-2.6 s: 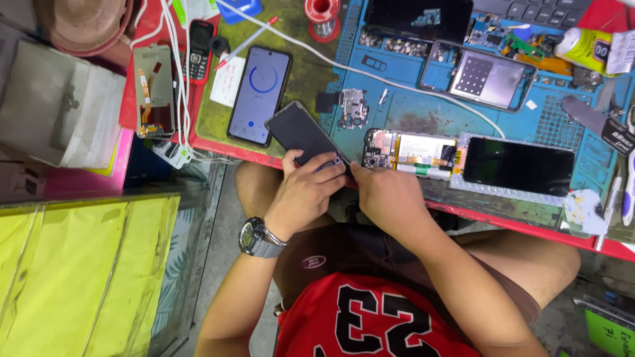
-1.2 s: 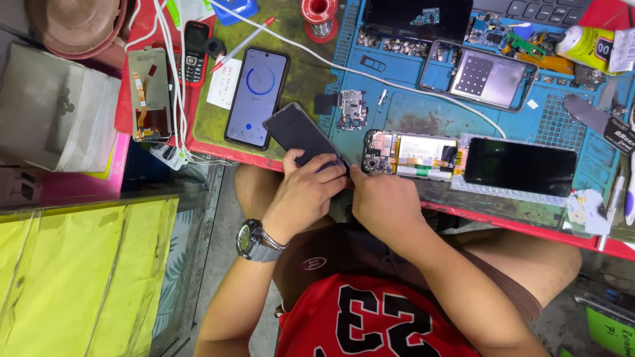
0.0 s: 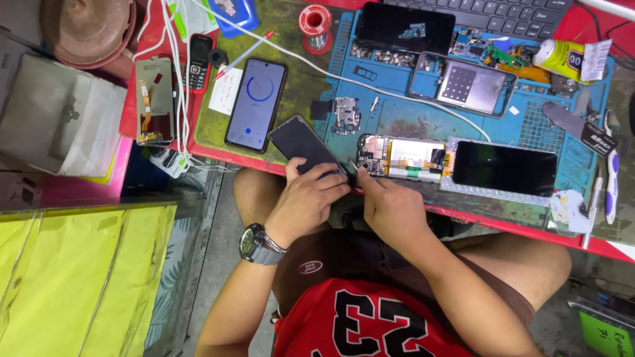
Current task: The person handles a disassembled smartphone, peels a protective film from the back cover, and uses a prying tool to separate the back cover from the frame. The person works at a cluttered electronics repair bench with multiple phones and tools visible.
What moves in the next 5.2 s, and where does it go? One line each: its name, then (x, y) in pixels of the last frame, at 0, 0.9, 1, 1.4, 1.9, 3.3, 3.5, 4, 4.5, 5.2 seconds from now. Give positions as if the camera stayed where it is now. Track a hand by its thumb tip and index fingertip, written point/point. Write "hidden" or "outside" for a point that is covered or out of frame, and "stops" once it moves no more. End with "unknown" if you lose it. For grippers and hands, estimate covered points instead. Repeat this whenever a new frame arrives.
dark phone back cover: (310, 157) (308, 155) (308, 151) (314, 163) (313, 160) (321, 165) stops
left hand: (329, 191)/(347, 191) (327, 188)/(346, 190) (327, 188)/(345, 191) (334, 198)/(350, 198) (334, 196)/(347, 200) (337, 202)/(352, 207) (335, 204)/(352, 206) (326, 191)/(346, 183) (323, 188)/(344, 185) (320, 190)/(345, 183)

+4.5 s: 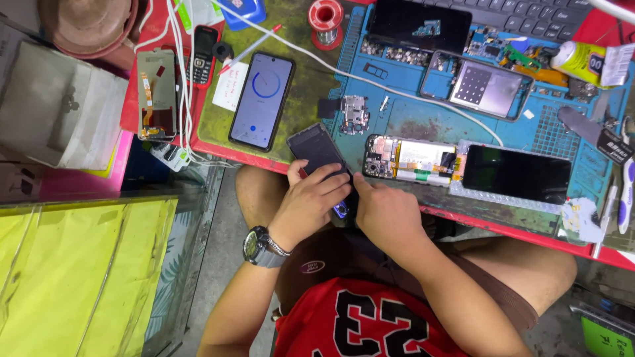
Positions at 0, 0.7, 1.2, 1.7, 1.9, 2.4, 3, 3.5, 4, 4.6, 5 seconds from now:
dark phone back cover: (322, 170) (323, 170) (322, 174) (325, 177) (324, 176) (339, 187) (339, 184) (340, 185) stops
thin metal prying tool: (352, 174) (352, 174) (357, 155) (351, 173) (348, 165) (377, 164) (353, 166) (357, 176) (358, 153) (351, 159) (360, 171)
right hand: (364, 195)/(355, 176) (365, 199)/(357, 179) (369, 182)/(360, 159) (365, 197)/(354, 178) (361, 190)/(351, 171) (382, 195)/(372, 171) (365, 190)/(355, 172) (369, 203)/(360, 181) (368, 181)/(360, 161) (363, 181)/(355, 164) (370, 192)/(361, 173)

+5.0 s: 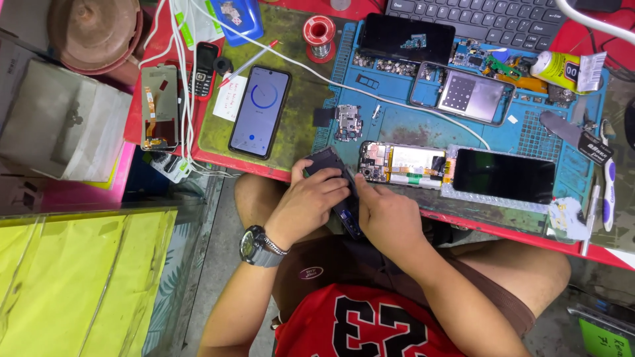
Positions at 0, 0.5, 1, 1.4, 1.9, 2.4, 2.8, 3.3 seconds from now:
dark phone back cover: (336, 191) (339, 194) (341, 199) (340, 198) (340, 202) (340, 203) (339, 202) (341, 211)
thin metal prying tool: (354, 175) (344, 166) (349, 178) (348, 173) (347, 168) (348, 177) (343, 167) (350, 180)
left hand: (326, 197)/(346, 195) (327, 200)/(346, 198) (330, 206)/(348, 201) (320, 194)/(341, 182) (316, 193)/(342, 183) (322, 200)/(341, 186) (321, 196)/(343, 185) (319, 203)/(343, 191)

